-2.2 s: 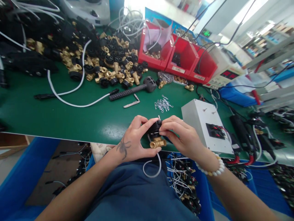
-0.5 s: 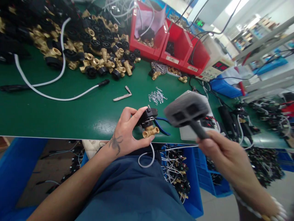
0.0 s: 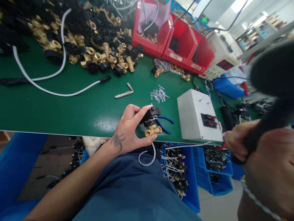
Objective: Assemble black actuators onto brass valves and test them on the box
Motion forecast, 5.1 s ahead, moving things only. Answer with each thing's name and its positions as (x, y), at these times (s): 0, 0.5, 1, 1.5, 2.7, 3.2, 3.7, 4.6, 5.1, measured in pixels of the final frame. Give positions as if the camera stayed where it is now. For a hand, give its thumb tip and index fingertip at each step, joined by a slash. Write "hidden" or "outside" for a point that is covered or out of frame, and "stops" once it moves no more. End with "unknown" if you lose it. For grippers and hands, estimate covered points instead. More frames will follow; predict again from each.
dark grey mallet: (273, 98) (235, 101) (213, 108) (245, 106) (161, 97) (242, 78) (209, 102) (181, 122) (264, 106)
left hand: (153, 133)/(152, 107) (153, 133)/(153, 107) (153, 133)/(152, 107) (153, 133)/(152, 107) (153, 135)/(155, 112) (153, 132)/(148, 114) (153, 130)/(148, 121) stops
right hand: (233, 127)/(214, 144) (225, 133)/(212, 147) (208, 131)/(210, 144) (197, 135)/(202, 147) (155, 122)/(156, 124) (213, 116)/(197, 114) unknown

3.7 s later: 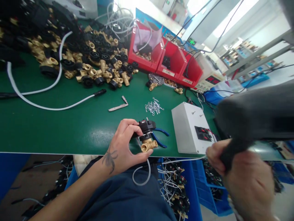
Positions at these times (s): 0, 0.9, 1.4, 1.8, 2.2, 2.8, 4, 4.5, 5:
dark grey mallet: (201, 120) (174, 138) (249, 128) (204, 131) (169, 138) (232, 126) (166, 135) (217, 128) (212, 127)

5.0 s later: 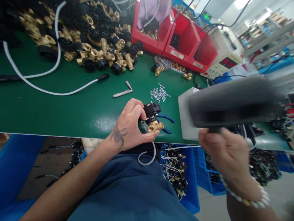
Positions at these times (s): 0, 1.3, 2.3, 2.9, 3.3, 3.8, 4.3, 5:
black actuator with brass valve and grey cable: (153, 116) (153, 119) (175, 121) (190, 127) (211, 140) (222, 136) (193, 130) (183, 132)
dark grey mallet: (225, 112) (154, 77) (139, 87) stops
left hand: (153, 129)/(144, 121) (154, 133)/(145, 124) (169, 127)/(172, 126) (188, 131)/(193, 133) (219, 136)/(198, 126) (233, 125)/(212, 122) (195, 117)/(186, 118) (182, 120)/(176, 122)
right hand: (189, 133)/(195, 145) (151, 75)/(154, 68) (179, 125)/(176, 107) (197, 127)/(181, 112) (232, 150)/(211, 122) (222, 87)/(217, 89) (210, 87)/(203, 99) (200, 96)/(200, 95)

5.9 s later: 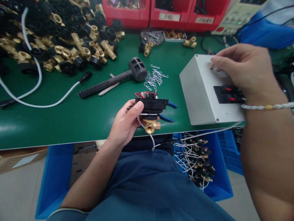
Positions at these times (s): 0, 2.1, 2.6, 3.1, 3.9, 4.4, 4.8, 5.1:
black actuator with brass valve and grey cable: (151, 109) (117, 107) (121, 109) (141, 105) (148, 104) stops
left hand: (145, 100)/(146, 102) (116, 99)/(132, 92) (118, 99)/(133, 99) (128, 95)/(141, 96) (136, 93)/(149, 96) (138, 95)/(146, 94) stops

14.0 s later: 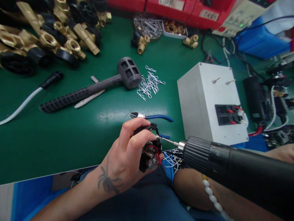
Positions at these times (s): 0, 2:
black actuator with brass valve and grey cable: (150, 150) (129, 139)
left hand: (156, 148)/(156, 137) (146, 146)/(136, 123)

